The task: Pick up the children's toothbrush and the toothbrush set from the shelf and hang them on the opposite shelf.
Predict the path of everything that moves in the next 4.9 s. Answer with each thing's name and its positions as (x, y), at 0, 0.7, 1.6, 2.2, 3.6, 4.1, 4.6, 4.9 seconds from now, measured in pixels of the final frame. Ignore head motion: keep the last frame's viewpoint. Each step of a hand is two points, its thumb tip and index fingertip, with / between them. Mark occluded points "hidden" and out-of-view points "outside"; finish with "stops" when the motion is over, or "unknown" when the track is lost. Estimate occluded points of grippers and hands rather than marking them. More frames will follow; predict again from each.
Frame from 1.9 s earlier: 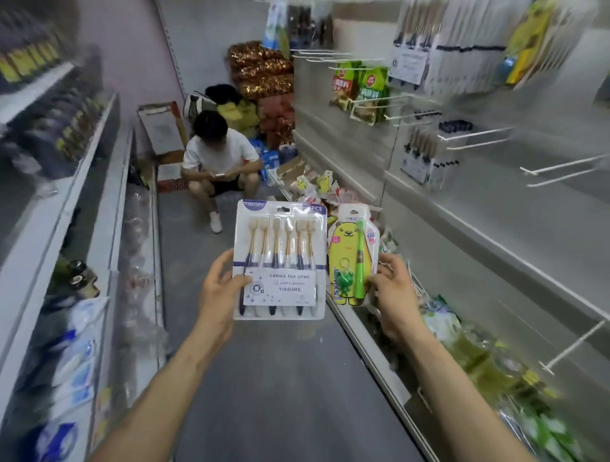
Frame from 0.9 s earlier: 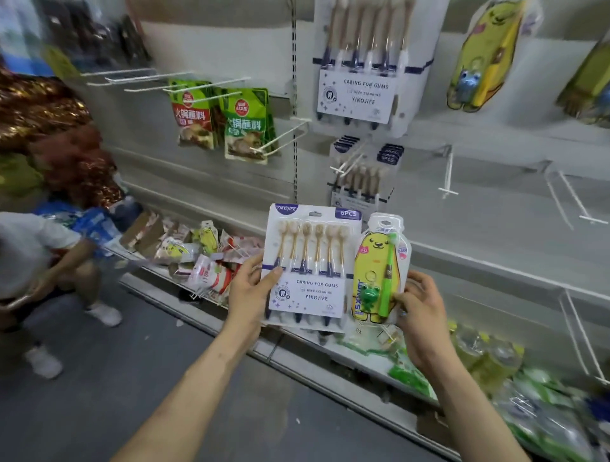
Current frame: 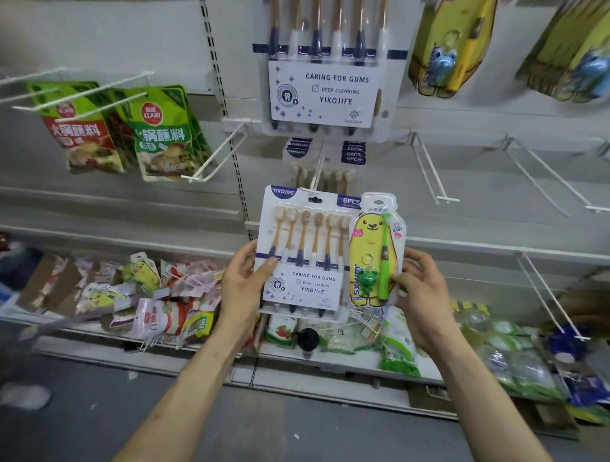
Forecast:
white six-piece toothbrush set: (307, 251) (305, 256) (307, 230) (318, 198) (336, 200) stops
green children's toothbrush in yellow bear pack: (376, 251) (376, 255) (376, 244) (365, 251) outside outside outside outside
left hand: (275, 262)/(265, 243) (272, 265)/(263, 245) (277, 240)/(268, 220) (294, 204)/(279, 188) outside outside outside outside
right hand: (396, 277)/(395, 256) (396, 281)/(394, 260) (397, 271)/(395, 250) (387, 277)/(387, 256) outside outside outside outside

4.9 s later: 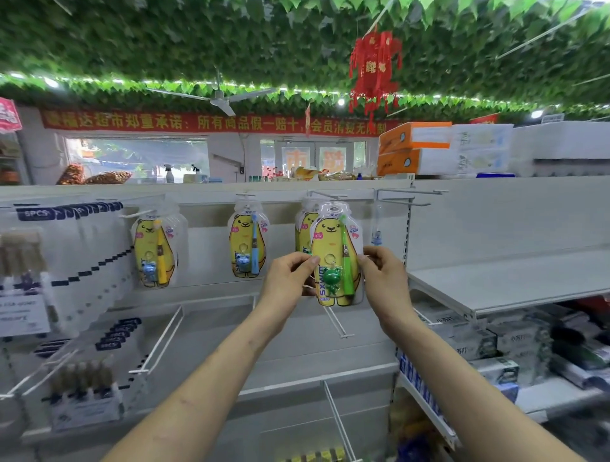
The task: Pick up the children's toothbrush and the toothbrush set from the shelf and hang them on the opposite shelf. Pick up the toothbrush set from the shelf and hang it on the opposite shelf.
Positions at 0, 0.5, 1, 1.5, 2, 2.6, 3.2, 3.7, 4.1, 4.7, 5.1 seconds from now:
green children's toothbrush in yellow bear pack: (335, 255) (332, 251) (319, 235) (325, 234) hidden hidden hidden hidden hidden hidden hidden
left hand: (313, 258)/(322, 264) (312, 258)/(318, 263) (304, 243)/(304, 249) (341, 263)/(336, 262) (539, 295)/(523, 275) outside outside unknown
right hand: (363, 255)/(356, 250) (354, 252)/(350, 250) (335, 242)/(332, 247) (370, 261)/(367, 258) (573, 309)/(567, 288) outside outside unknown

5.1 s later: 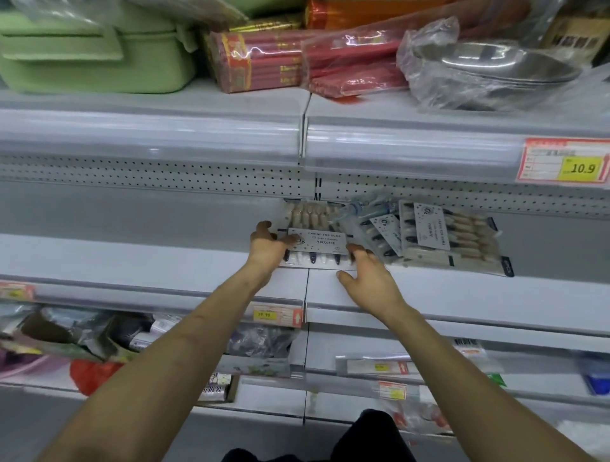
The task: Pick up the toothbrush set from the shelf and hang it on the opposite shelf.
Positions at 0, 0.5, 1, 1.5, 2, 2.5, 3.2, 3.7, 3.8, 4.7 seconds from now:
white six-piece toothbrush set: (315, 235) (305, 239) (301, 243) (293, 251) (304, 254) (304, 253) (244, 264) (297, 290) (334, 305) outside
white six-piece toothbrush set: (451, 236) (465, 236) (463, 237) (427, 239) (421, 242) (418, 238) (388, 250) (468, 345) (537, 381) outside
left hand: (299, 239)/(273, 227) (293, 252)/(288, 242) (284, 256)/(284, 244) (277, 262)/(261, 249) (283, 261)/(277, 249) (286, 262)/(275, 249) (211, 279)/(203, 256) (260, 309)/(255, 276) (299, 324)/(292, 290) outside
right hand: (342, 271)/(351, 246) (405, 253)/(412, 233) (408, 257)/(428, 236) (397, 265)/(411, 256) (409, 273)/(430, 262) (412, 268)/(449, 259) (419, 292)/(435, 266) (488, 362)/(499, 334) (552, 393)/(561, 362) unknown

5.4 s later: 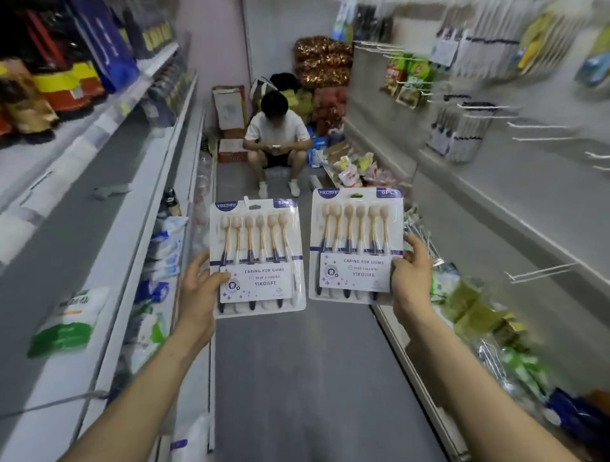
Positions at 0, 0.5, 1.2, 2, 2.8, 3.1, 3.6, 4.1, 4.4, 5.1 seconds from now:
white six-piece toothbrush set: (257, 257) (293, 179) (335, 135) (361, 122) (372, 119) (377, 117) (381, 123) (390, 132) (399, 128) (422, 127)
white six-piece toothbrush set: (356, 246) (361, 173) (364, 124) (381, 93) (385, 88) (402, 93) (409, 83) (409, 83) (409, 83) hidden
left hand: (230, 277)/(215, 253) (271, 187)/(266, 171) (318, 138)/(319, 126) (346, 122)/(350, 113) (359, 118)/(365, 109) (364, 115)/(370, 108) (368, 122)/(373, 113) (378, 125)/(383, 122) (386, 118)/(388, 119) (408, 119)/(409, 120)
right hand: (396, 265)/(395, 234) (396, 204)/(401, 186) (401, 168)/(410, 159) (410, 140)/(419, 133) (416, 139)/(426, 133) (431, 140)/(440, 135) (438, 151)/(442, 160) (407, 129)/(408, 130) (415, 125)/(417, 125) (438, 124)/(437, 127)

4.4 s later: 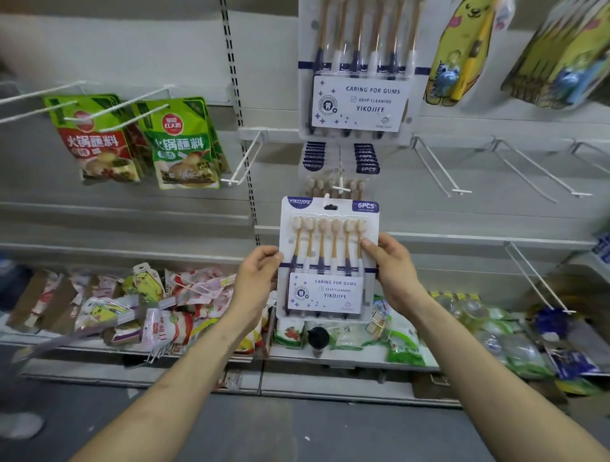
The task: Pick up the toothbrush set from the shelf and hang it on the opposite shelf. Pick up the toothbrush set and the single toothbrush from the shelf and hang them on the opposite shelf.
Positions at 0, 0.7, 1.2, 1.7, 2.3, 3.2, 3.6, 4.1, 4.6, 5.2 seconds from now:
white six-piece toothbrush set: (328, 259) (336, 226) (335, 209) (335, 209) hidden hidden hidden hidden hidden hidden
left hand: (279, 256)/(283, 255) (293, 225)/(295, 225) (293, 238)/(294, 232) (370, 310)/(362, 291) outside outside outside unknown
right hand: (364, 242)/(358, 237) (368, 212)/(363, 215) (379, 236)/(380, 237) (415, 319)/(420, 306) outside outside unknown

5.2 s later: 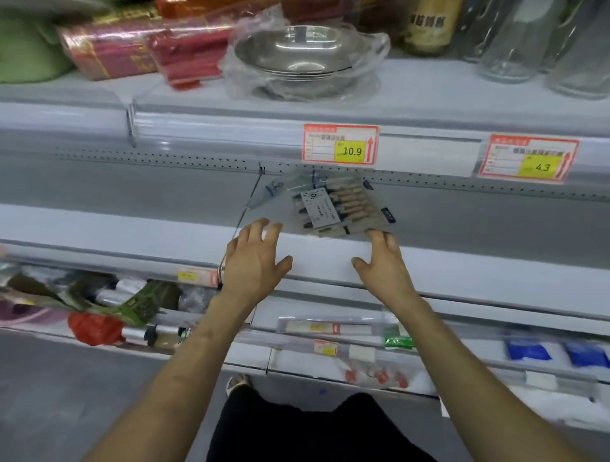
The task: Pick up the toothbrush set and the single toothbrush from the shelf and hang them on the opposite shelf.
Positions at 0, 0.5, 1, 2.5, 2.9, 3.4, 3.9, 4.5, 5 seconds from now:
white six-piece toothbrush set: (340, 206) (338, 206) (331, 205) (360, 242) (382, 265) (516, 393) outside hidden hidden
single blue toothbrush in clear case: (271, 190) (271, 190) (271, 190) (270, 214) (295, 243) (417, 304) outside outside hidden
left hand: (290, 257)/(277, 225) (274, 243)/(266, 217) (268, 217)/(261, 192) (267, 235)/(261, 226) (301, 276)/(296, 251) (416, 334)/(416, 316) outside outside unknown
right hand: (357, 259)/(368, 233) (335, 238)/(344, 220) (345, 223)/(370, 214) (394, 249)/(397, 236) (431, 276)/(432, 253) outside outside unknown

